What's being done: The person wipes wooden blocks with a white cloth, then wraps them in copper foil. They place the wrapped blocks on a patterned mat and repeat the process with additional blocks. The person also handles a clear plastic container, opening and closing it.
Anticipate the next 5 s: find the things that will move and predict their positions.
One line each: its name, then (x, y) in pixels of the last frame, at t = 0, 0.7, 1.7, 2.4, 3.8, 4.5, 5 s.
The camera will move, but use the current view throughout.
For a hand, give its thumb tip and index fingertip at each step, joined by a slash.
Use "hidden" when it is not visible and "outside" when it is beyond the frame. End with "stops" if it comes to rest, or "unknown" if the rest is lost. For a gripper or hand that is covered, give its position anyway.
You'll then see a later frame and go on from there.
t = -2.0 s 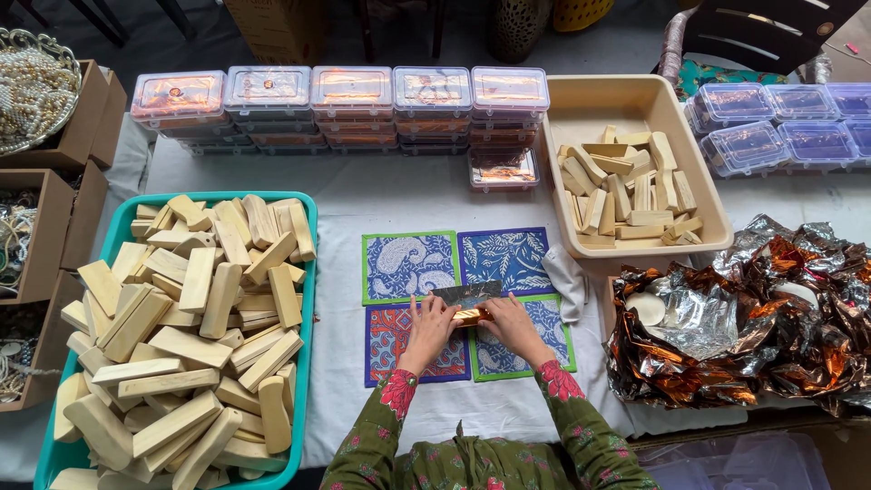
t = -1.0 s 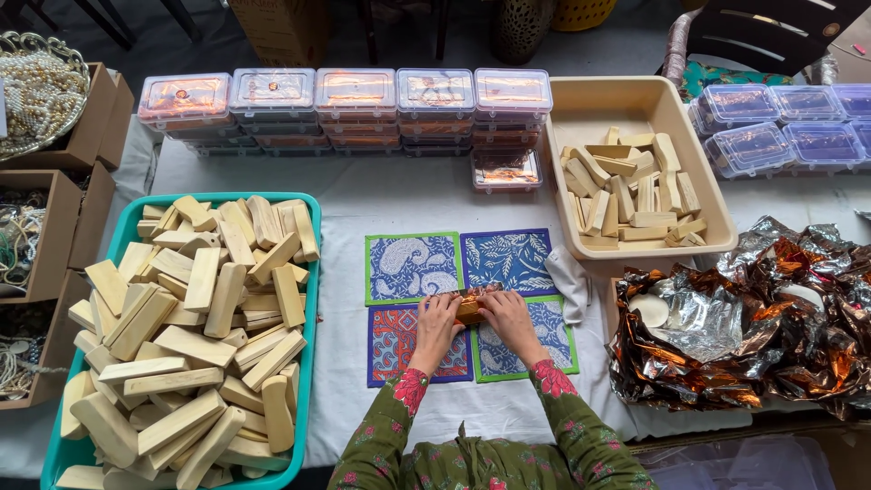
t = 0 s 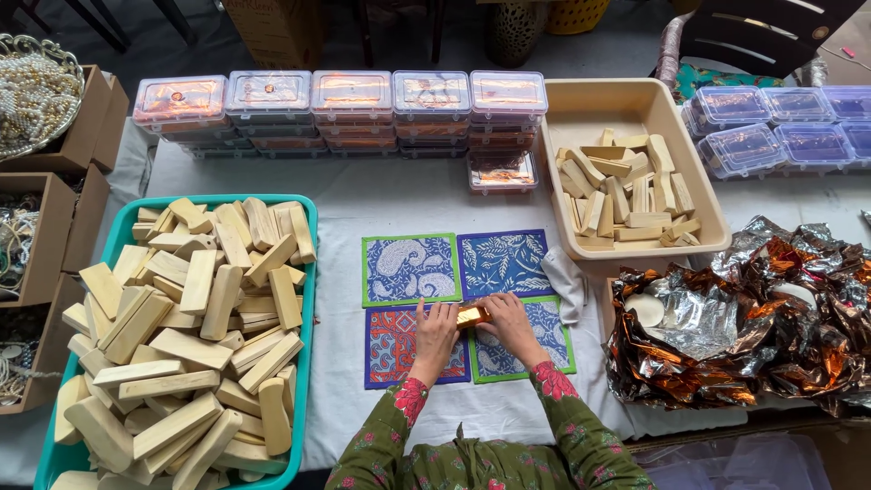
copper foil-wrapped block: (471, 316) (465, 318) (477, 377) (470, 356) (422, 310) (372, 249) (366, 251)
left hand: (458, 332)/(456, 300) (464, 331)/(467, 331) (448, 370)/(459, 347) (441, 375)/(440, 347) (414, 326)/(410, 328) (363, 260)/(363, 265) (359, 260)/(352, 269)
right hand: (479, 327)/(478, 303) (479, 325)/(468, 317) (483, 364)/(481, 370) (515, 329)/(508, 336) (443, 304)/(443, 291) (386, 238)/(388, 238) (380, 237)/(390, 226)

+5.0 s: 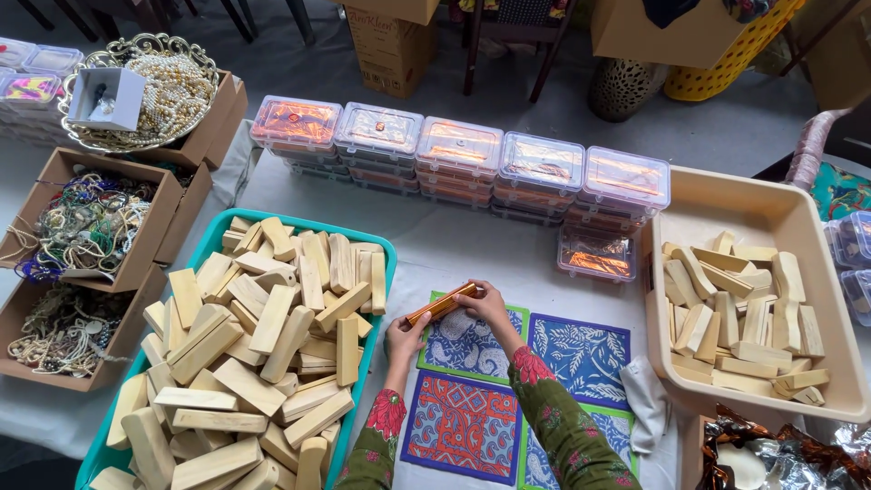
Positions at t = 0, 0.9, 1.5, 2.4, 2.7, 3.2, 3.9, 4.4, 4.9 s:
white cloth: (645, 402) (647, 393) (526, 426) (531, 402) (527, 402) (529, 416) stops
pale wooden block: hidden hidden hidden hidden hidden hidden hidden (798, 345) (777, 338)
left hand: (428, 313)/(418, 317) (464, 419)/(463, 410) (512, 438)/(505, 410) (536, 459)/(539, 428) (534, 461)/(535, 426) (532, 463)/(537, 429) (532, 457)/(536, 424) stops
right hand: (455, 294)/(466, 281) (607, 399)/(618, 385) (561, 432)/(563, 408) (538, 461)/(545, 429) (537, 461)/(542, 430) (651, 424)/(647, 409) (694, 341)/(720, 319) (808, 356)/(814, 349) (772, 355)/(798, 332)

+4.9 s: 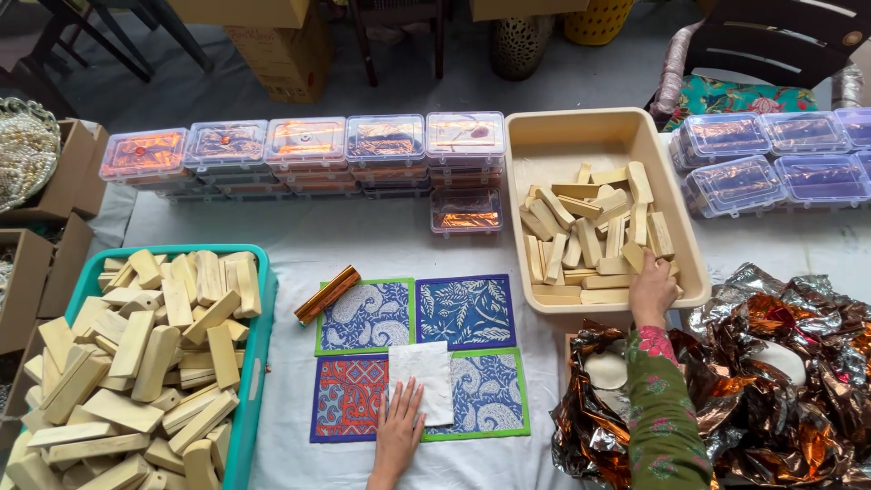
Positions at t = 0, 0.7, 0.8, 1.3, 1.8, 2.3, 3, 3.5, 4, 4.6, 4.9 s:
white cloth: (421, 382) (427, 379) (436, 374) (362, 385) (379, 379) (485, 398) (421, 375) (396, 402) (438, 386) (411, 394) (419, 404)
pale wooden block: (634, 256) (620, 256) (572, 271) (410, 362) (418, 390) (400, 379) (422, 412) (380, 377) (410, 393) (401, 383) (398, 383)
pale wooden block: hidden (613, 273) (554, 303) (328, 438) (342, 458) (328, 439) stops
left hand: (424, 413)/(420, 382) (417, 385)/(394, 361) (419, 375)/(390, 356) (344, 377)/(347, 379) (396, 409)/(389, 385) (427, 406)/(411, 372) (426, 432)/(421, 398) (390, 427)/(358, 388) (388, 413)/(392, 390) (400, 422)/(372, 383) (392, 405)/(378, 368)
right hand: (633, 273)/(648, 247) (615, 269)/(625, 247) (571, 288)/(575, 262) (424, 386)/(416, 357) (438, 384)/(421, 367) (515, 395)/(497, 372) (446, 378)/(439, 363) (401, 390)/(401, 369) (444, 373)/(438, 366) (421, 387)/(421, 365) (428, 387)/(416, 384)

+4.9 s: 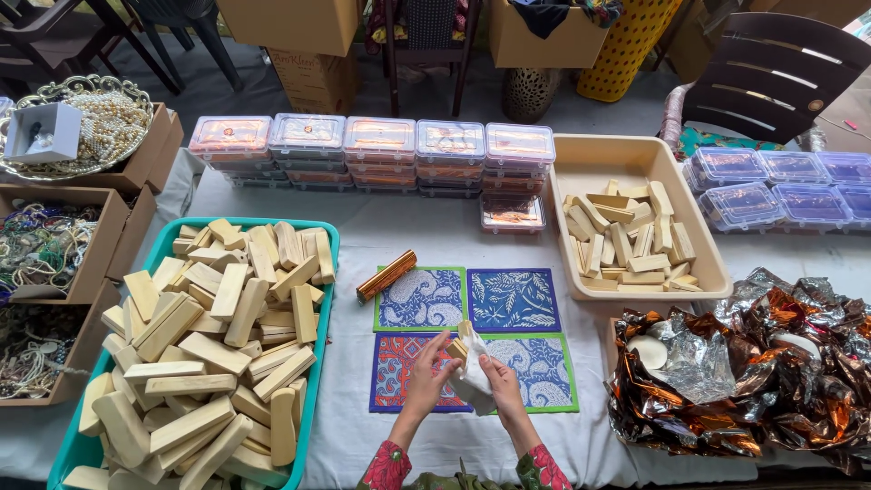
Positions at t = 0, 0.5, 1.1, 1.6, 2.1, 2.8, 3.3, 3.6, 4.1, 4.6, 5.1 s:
white cloth: (474, 374) (502, 355) (468, 362) (507, 351) (463, 370) (481, 348) (480, 365) (489, 341) (485, 342) (474, 366) (499, 326)
pale wooden block: (459, 350) (502, 390) (456, 347) (501, 384) (458, 340) (486, 377) (460, 361) (476, 371) (487, 374) (458, 346) (459, 370)
left hand: (459, 365)/(446, 330) (495, 405)/(486, 367) (474, 382)/(446, 326) (490, 397)/(490, 374) (469, 381)/(428, 331) (488, 399)/(473, 360) (461, 378)/(457, 349) (464, 372)/(458, 365) (485, 392)/(457, 349) (466, 365)/(445, 331) (436, 367)/(433, 359)
right hand: (484, 357)/(469, 357) (524, 350)/(509, 345) (476, 359)/(466, 355) (529, 352)/(512, 349) (475, 360)/(467, 350) (501, 352)/(489, 350) (490, 357)/(479, 356) (508, 350)/(491, 343) (502, 350)/(483, 344) (483, 358)/(471, 356) (504, 341)/(506, 335)

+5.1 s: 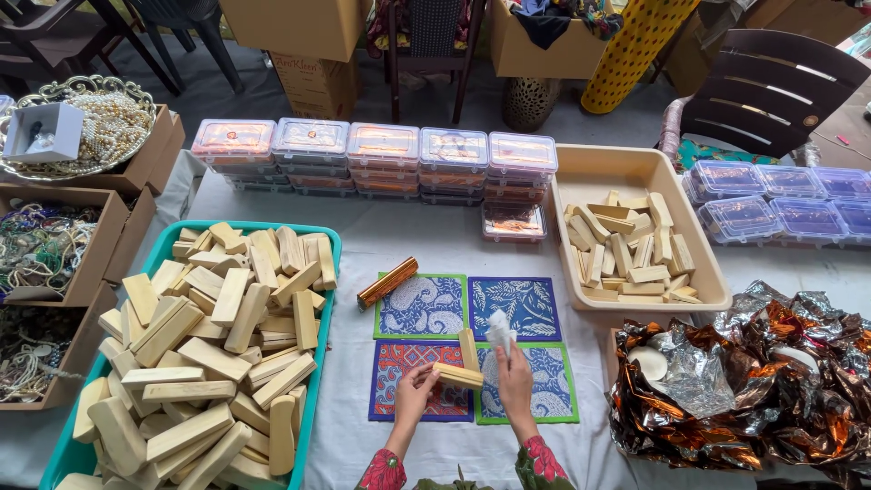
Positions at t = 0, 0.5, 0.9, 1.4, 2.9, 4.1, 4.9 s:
white cloth: (499, 332) (466, 341) (482, 341) (532, 362) (499, 358) (475, 374) (484, 366)
pale wooden block: (468, 350) (471, 355) (472, 359) (469, 343) (500, 390) (470, 348) (488, 382)
left hand: (436, 373)/(432, 364) (437, 375)/(436, 363) (449, 363)/(448, 347) (467, 357)/(462, 341) (495, 404)/(482, 367) (484, 386)/(461, 346) (494, 404)/(467, 352)
right hand: (504, 348)/(506, 341) (461, 358)/(471, 332) (488, 353)/(488, 342) (556, 366)/(535, 350) (511, 355)/(504, 349) (487, 369)/(480, 357) (500, 368)/(483, 360)

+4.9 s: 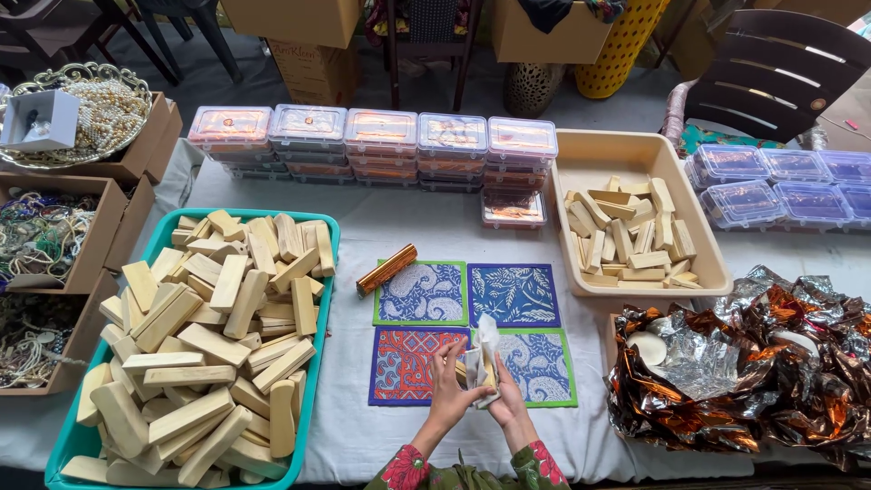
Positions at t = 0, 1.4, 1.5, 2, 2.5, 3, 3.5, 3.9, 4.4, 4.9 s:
white cloth: (483, 354) (526, 373) (511, 368) (423, 365) (350, 362) stops
pale wooden block: (464, 376) (464, 376) (464, 376) (464, 376) (457, 371) (457, 372) (460, 371) (461, 363) (450, 350) (472, 353)
pale wooden block: (487, 370) (493, 360) (483, 356) (481, 358) (481, 358) (477, 355) (480, 351) (515, 351) (482, 358) (484, 355)
left hand: (494, 392)/(467, 340) (482, 366)/(486, 351) (488, 375)/(488, 361) (412, 366)/(409, 356) (410, 380)/(387, 353) (386, 379)/(364, 356) (435, 376)/(440, 358) (456, 369)/(455, 359) (446, 354)/(442, 344) (476, 369)/(465, 342)
right hand: (500, 357)/(484, 349) (549, 367)/(539, 361) (533, 366)/(525, 361) (449, 385)/(453, 355) (473, 380)/(478, 359) (478, 372)/(479, 355) (480, 359)/(483, 344) (517, 354)/(517, 346) (487, 362)/(486, 354) (487, 364)/(487, 355)

